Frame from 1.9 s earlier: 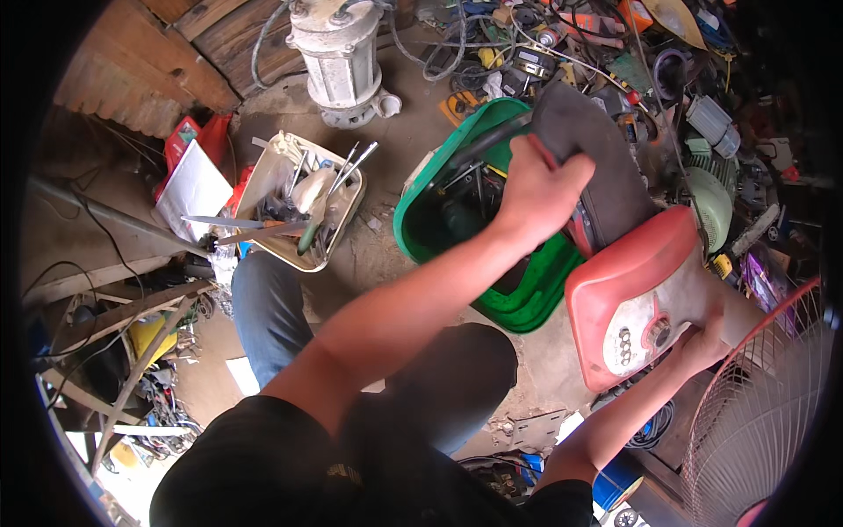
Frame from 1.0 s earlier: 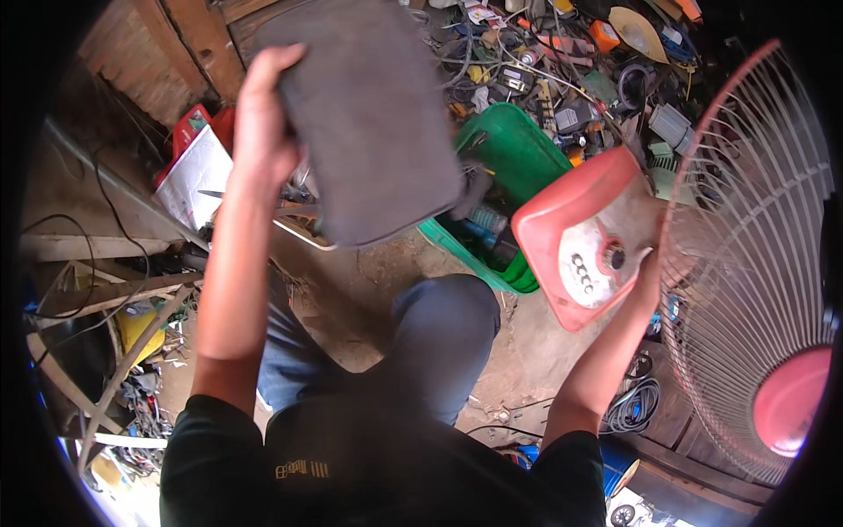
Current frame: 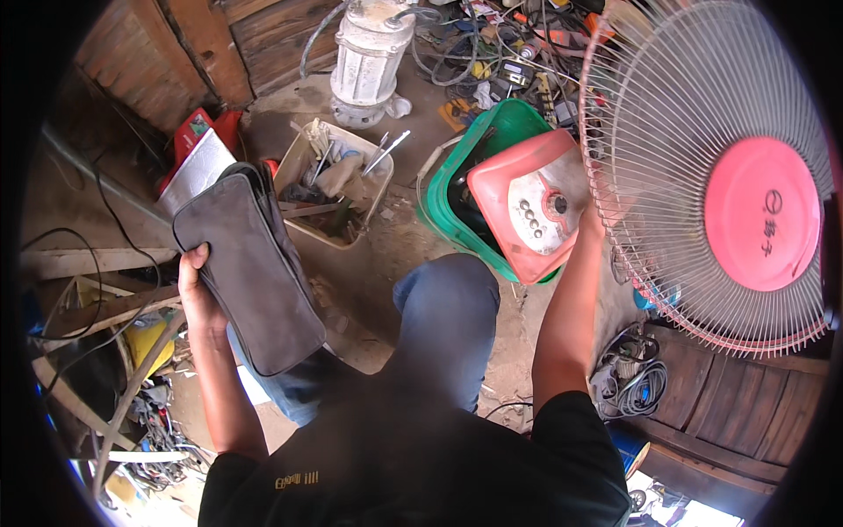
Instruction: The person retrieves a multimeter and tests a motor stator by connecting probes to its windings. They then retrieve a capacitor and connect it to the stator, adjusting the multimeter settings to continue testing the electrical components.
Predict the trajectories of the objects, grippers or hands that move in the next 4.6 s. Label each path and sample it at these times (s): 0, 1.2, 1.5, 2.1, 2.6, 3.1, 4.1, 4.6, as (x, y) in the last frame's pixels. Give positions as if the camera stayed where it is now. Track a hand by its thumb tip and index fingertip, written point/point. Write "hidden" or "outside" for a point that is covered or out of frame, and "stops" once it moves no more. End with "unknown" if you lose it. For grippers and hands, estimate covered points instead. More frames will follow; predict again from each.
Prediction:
dark grey zip case: (250, 270) (264, 268) (285, 259) hidden hidden hidden hidden hidden
pink table fan: (678, 198) (669, 178) (689, 183) hidden hidden hidden hidden hidden
left hand: (199, 248)/(219, 230) (221, 247)/(239, 227) (224, 236)/(250, 218) unknown
right hand: (602, 181)/(614, 179) (597, 182)/(617, 176) (584, 205)/(604, 187) (237, 462)/(159, 426) unknown

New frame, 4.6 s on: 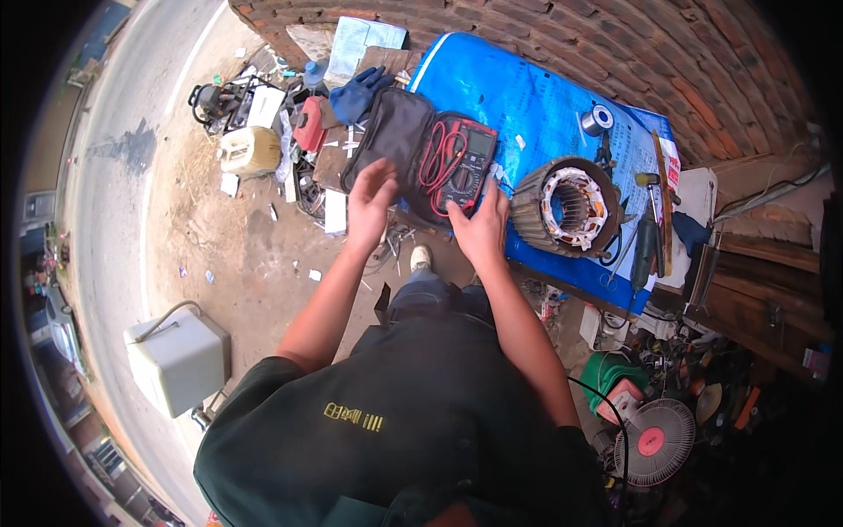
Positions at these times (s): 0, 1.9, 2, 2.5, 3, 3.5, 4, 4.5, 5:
red and black multimeter: (469, 167) (469, 167) (469, 167) (469, 167) (456, 166) (452, 162) (455, 167) (449, 162) (449, 162)
red test probe with lead: (437, 153) (379, 191) (386, 190) (663, 382) (685, 450) (715, 342) (721, 298) (629, 260) (623, 254)
black test probe with lead: hidden (375, 173) (377, 197) (648, 400) (676, 452) (708, 349) (717, 306) (636, 288) (637, 275)
left hand: (392, 183)/(385, 160) (354, 171)/(377, 172) (354, 182)/(377, 188) (381, 298)/(412, 278) (445, 187)/(456, 169) (456, 185)/(443, 167) (454, 165)/(436, 153) (628, 244)/(637, 251) (633, 253)/(634, 253)
right hand: (453, 205)/(494, 178) (410, 206)/(413, 164) (410, 213)/(417, 177) (657, 421)/(669, 415) (677, 483)/(681, 472) (729, 364)/(724, 356) (739, 326)/(730, 304) (620, 289)/(628, 276) (637, 282)/(644, 265)

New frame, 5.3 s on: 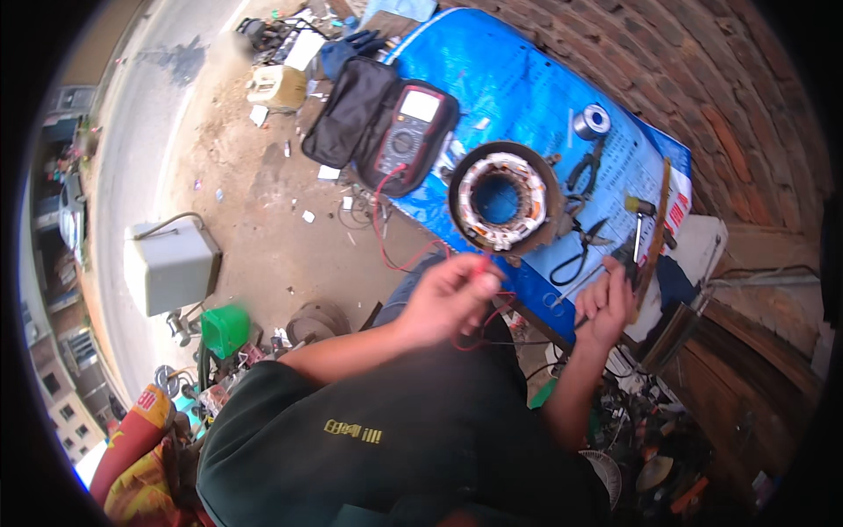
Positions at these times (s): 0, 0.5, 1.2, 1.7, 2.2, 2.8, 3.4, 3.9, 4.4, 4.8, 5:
red test probe with lead: (482, 267) (385, 220) (432, 208) (468, 114) (473, 96) (454, 275) (494, 289) (494, 289) (489, 287) (486, 289) (479, 294)
black test probe with lead: (605, 290) (605, 248) (577, 197) (562, 239) (534, 264) (540, 279) (532, 307) (531, 308) (512, 316) (509, 312) (513, 308)
motor stator in ribbed housing: (504, 199) (504, 199) (509, 205) (509, 181) (513, 170) stops
left hand: (491, 280)/(496, 280) (402, 208)/(418, 206) (446, 192)/(456, 171) (496, 115)/(518, 123) (504, 90)/(513, 97) (456, 267)/(468, 270) (510, 276)/(519, 272) (510, 274)/(523, 271) (505, 276)/(514, 272) stops
right hand: (621, 271)/(604, 260) (611, 217)/(593, 218) (562, 177)/(542, 161) (573, 226)/(571, 201) (581, 257)/(573, 228) (522, 271)/(525, 262) (543, 292)/(540, 278) (535, 297)/(536, 285) (518, 290)/(518, 283) (517, 284)/(519, 272) (518, 285)/(521, 271)

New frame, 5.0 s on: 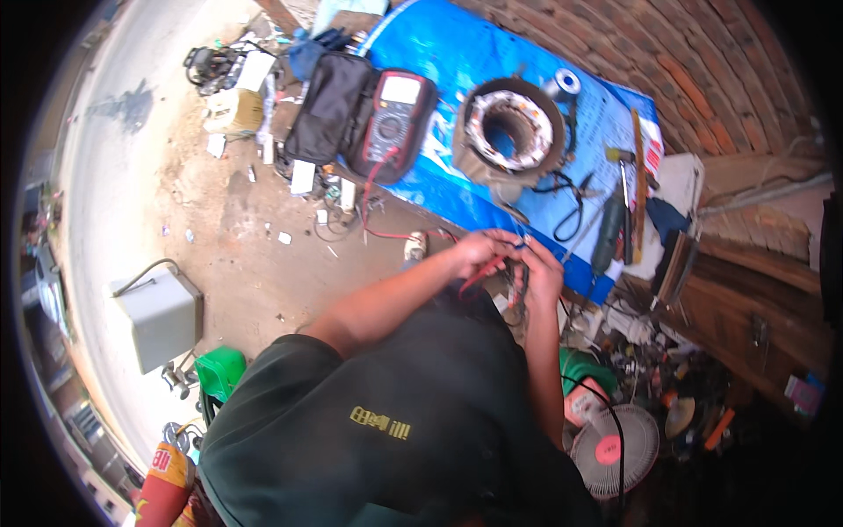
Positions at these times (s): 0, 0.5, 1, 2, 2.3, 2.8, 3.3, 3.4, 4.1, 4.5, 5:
black test probe with lead: (524, 274) (526, 275) (525, 276) (522, 277) (535, 260) (532, 256) (537, 250) stops
right hand: (525, 249)/(523, 237) (527, 250)/(526, 238) (526, 249)/(526, 238) (527, 250)/(525, 238) (532, 254)/(540, 240) (531, 246)/(537, 230) (539, 243)/(543, 230) stops

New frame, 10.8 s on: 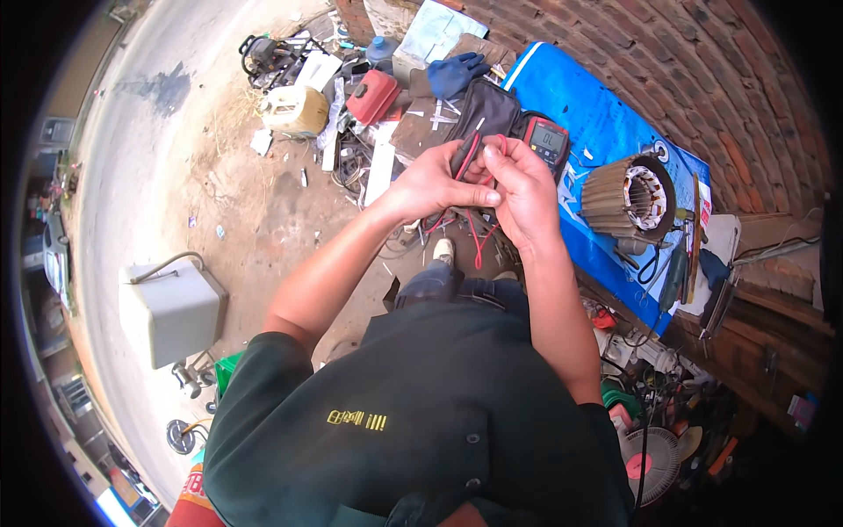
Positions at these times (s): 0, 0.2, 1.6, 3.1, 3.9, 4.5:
dark grey zip case: (501, 116) (501, 116) (501, 116) (501, 116) (506, 149) (533, 152)
red and black multimeter: (544, 148) (544, 148) (544, 148) (541, 157) (536, 164) (554, 149)
red test probe with lead: (476, 155) (475, 152) (494, 143) (518, 157) (512, 168) hidden
black test probe with lead: (462, 153) (467, 146) (487, 138) (513, 151) (506, 160) hidden
left hand: (500, 198)/(494, 159) (506, 189)/(499, 152) (516, 169)/(511, 157) (526, 166)/(508, 146) (469, 158)/(453, 133) (510, 189)/(518, 180)
right hand: (495, 148)/(484, 143) (500, 144)/(489, 136) (523, 139)/(520, 129) (535, 170)/(544, 179) (532, 177)/(557, 185) (534, 165)/(537, 178)

